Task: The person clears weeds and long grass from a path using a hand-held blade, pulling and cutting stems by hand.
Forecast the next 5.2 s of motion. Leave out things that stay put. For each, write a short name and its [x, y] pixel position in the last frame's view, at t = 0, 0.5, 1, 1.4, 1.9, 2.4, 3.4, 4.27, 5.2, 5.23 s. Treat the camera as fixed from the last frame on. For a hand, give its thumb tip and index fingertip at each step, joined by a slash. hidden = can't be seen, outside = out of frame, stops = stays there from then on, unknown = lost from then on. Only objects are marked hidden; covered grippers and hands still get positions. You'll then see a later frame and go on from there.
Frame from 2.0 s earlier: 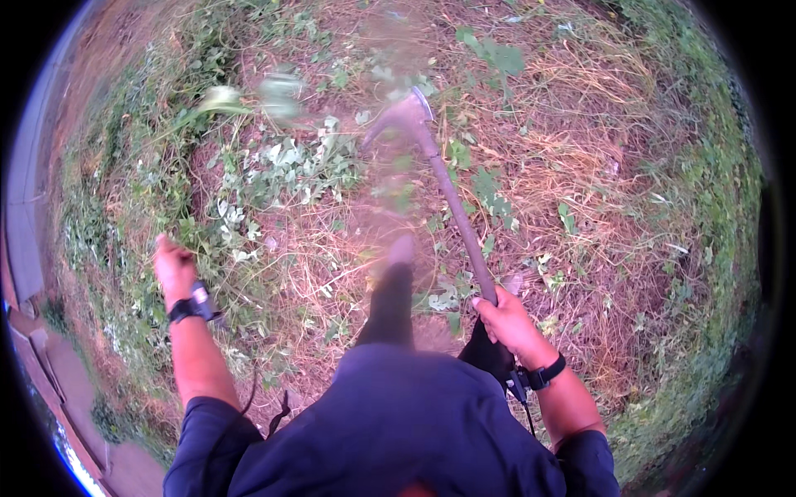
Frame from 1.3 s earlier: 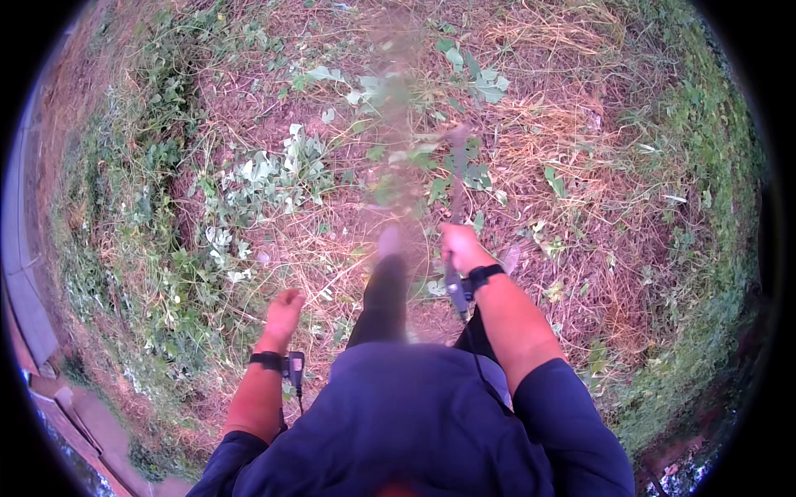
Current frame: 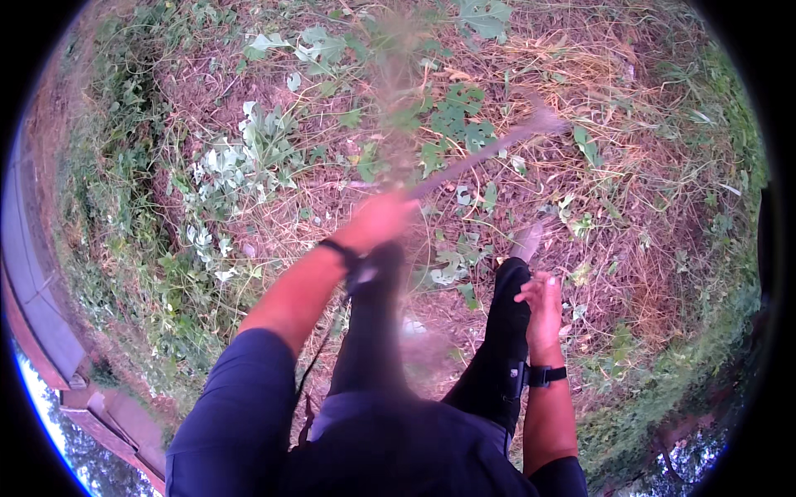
long-handled sickle: [479, 158] [222, 273] [250, 130] [340, 163] [315, 172] [114, 248] [134, 165] [223, 244] [438, 160] [360, 142]
left hand: [408, 210]/[400, 203] [222, 334]/[222, 348] [246, 197]/[256, 216] [306, 254]/[298, 265] [283, 257]/[273, 266] [148, 294]/[169, 307] [160, 258]/[163, 270] [229, 307]/[236, 325] [367, 187]/[358, 189] [336, 191]/[325, 196]
right hand: [553, 279]/[536, 274] [533, 282]/[522, 281] [558, 303]/[551, 302] [556, 300]/[547, 299] [536, 304]/[531, 300] [542, 295]/[539, 290] [539, 279]/[535, 275] [534, 278]/[530, 274] [569, 303]/[567, 300] [569, 302]/[566, 299]

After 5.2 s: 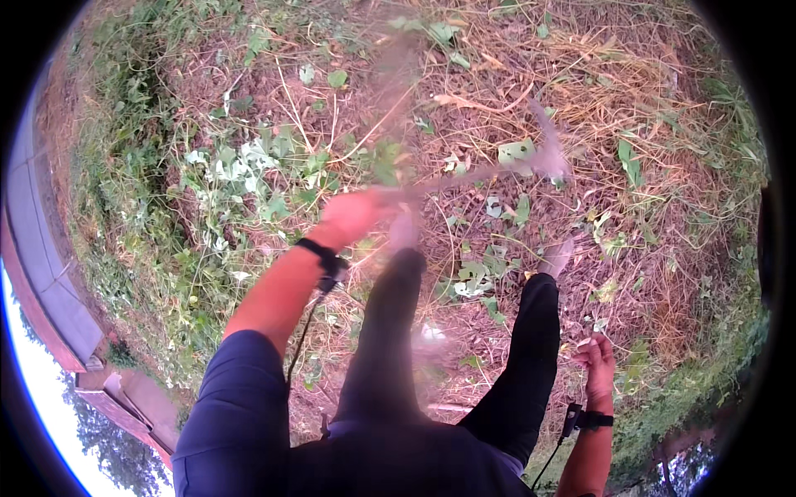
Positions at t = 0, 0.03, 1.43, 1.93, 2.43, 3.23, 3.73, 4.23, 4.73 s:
long-handled sickle: [470, 178] [381, 152] [455, 153] [324, 197] [450, 86] [396, 146] [243, 184] [243, 241] [454, 155]
thin dry straw stem: hidden hidden [532, 58] [519, 165] [495, 256] [495, 214] [495, 214] [495, 214] hidden
left hand: [388, 208]/[378, 207] [353, 210]/[341, 213] [390, 203]/[377, 198] [289, 268]/[276, 271] [375, 149]/[367, 144] [331, 230]/[320, 223] [255, 232]/[255, 246] [256, 314]/[259, 324] [367, 267]/[349, 261]
right hand: [593, 341]/[591, 336] [593, 340]/[591, 335] [498, 52]/[492, 66] [522, 123]/[512, 146] [520, 281]/[529, 266] [541, 292]/[545, 277] [544, 295]/[551, 283] [566, 271]/[573, 245] [609, 279]/[607, 261]

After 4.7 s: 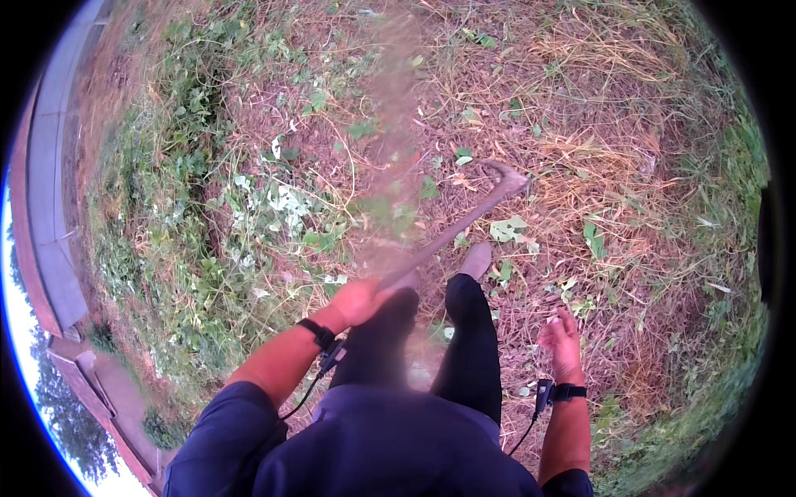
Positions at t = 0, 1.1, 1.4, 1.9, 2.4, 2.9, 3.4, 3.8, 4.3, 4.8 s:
long-handled sickle: [454, 230] [376, 181] [396, 157] [352, 186] [398, 109] [351, 145] [462, 116] [309, 195] [472, 96] [251, 190]
left hand: [391, 292]/[378, 289] [332, 237]/[323, 241] [354, 206]/[344, 211] [319, 235]/[309, 241] [366, 139]/[354, 141] [322, 202]/[310, 211] [415, 151]/[407, 153] [287, 239]/[274, 249] [430, 120]/[418, 123] [245, 226]/[238, 242]
right hand: [556, 318]/[559, 308] [524, 302]/[530, 300] [527, 307]/[534, 305] [515, 315]/[519, 312] [518, 326]/[525, 323] [514, 320]/[519, 317] [514, 326]/[520, 325] [505, 319]/[511, 316] [514, 320]/[520, 318] [503, 316]/[509, 313]

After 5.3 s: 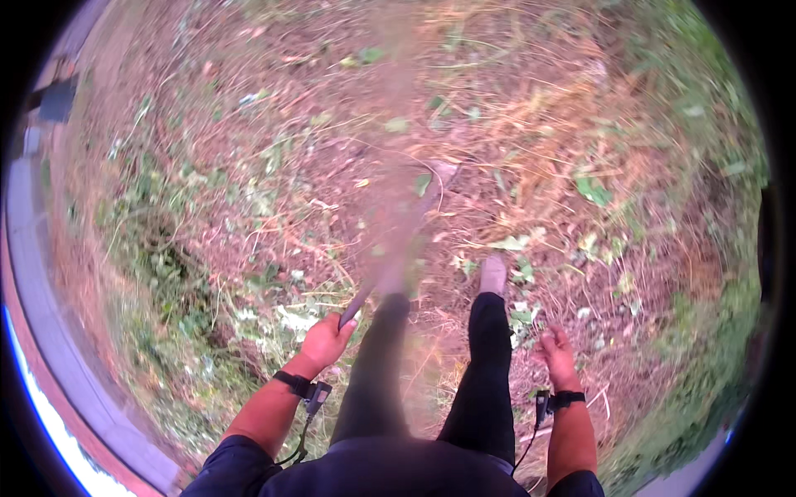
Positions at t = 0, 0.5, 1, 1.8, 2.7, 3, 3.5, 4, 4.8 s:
long-handled sickle: [398, 246] [565, 266] [628, 294] [643, 330] [740, 234] [752, 198] [753, 185] [756, 197] hidden
left hand: [354, 324]/[341, 327] [499, 327]/[483, 316] [564, 321]/[553, 303] [551, 224]/[518, 218] [633, 89]/[598, 96] [653, 70]/[625, 80] [690, 66]/[668, 68] [684, 33]/[668, 36] outside
right hand: [543, 334]/[548, 324] [533, 318]/[526, 305] [602, 318]/[601, 322] [616, 363]/[614, 365] [722, 280]/[721, 288] [740, 243]/[738, 251] [746, 228]/[744, 235] [748, 228]/[747, 235] unknown

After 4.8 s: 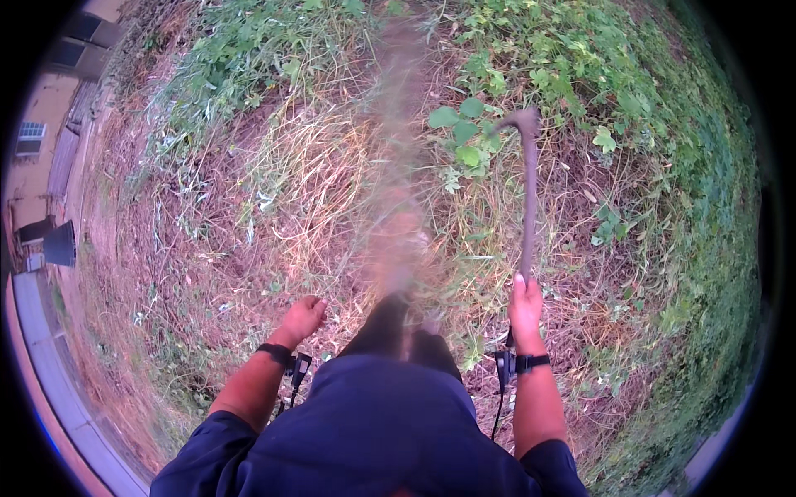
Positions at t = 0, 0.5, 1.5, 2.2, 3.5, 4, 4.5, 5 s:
long-handled sickle: [530, 199] [484, 220] [541, 281] [461, 128] [482, 214] [477, 123] [425, 112] [415, 117]
left hand: [324, 302]/[322, 306] [312, 334]/[311, 337] [337, 342]/[333, 342] [287, 237]/[288, 243] [432, 157]/[426, 157] [338, 161]/[337, 168] [318, 181]/[319, 186] [299, 163]/[301, 165]
right hand: [517, 278]/[513, 285] [499, 269]/[505, 274] [540, 352]/[539, 354] [467, 190]/[465, 200] [483, 260]/[484, 268] [473, 172]/[475, 180] [422, 141]/[422, 152] [422, 147]/[430, 156]

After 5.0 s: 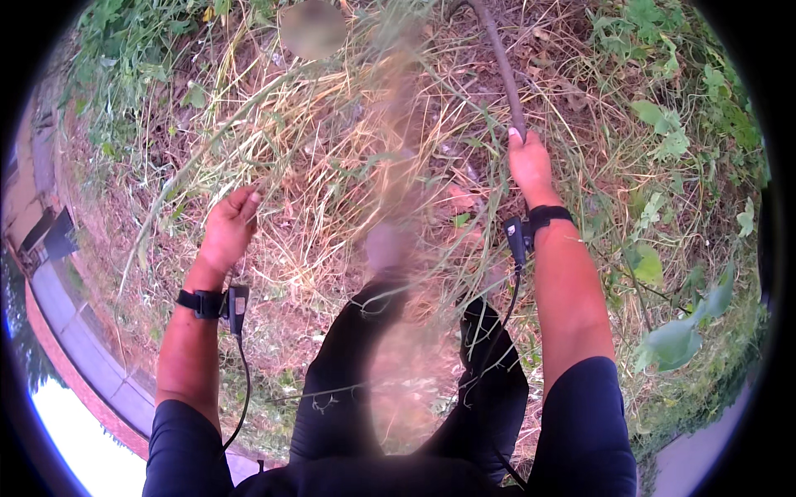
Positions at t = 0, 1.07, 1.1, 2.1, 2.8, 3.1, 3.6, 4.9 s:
long-handled sickle: [501, 62] [550, 112] [554, 105] [443, 133] [415, 102] [420, 95] [421, 103] [625, 273]
bunch of long green grass stems: [280, 84] [280, 84] [280, 84] [280, 84] [280, 84] [290, 59] [276, 65] outside
left hand: [258, 194]/[265, 192] [307, 135]/[319, 121] [309, 142]/[321, 127] [309, 196]/[315, 177] [322, 89]/[307, 57] [319, 46]/[322, 45] [273, 61]/[285, 65] [264, 426]/[271, 421]
right hand: [514, 133]/[522, 146] [513, 157]/[497, 169] [513, 150]/[497, 162] [435, 187]/[430, 205] [421, 167]/[423, 183] [423, 154]/[426, 172] [424, 159]/[423, 178] [602, 366]/[589, 386]

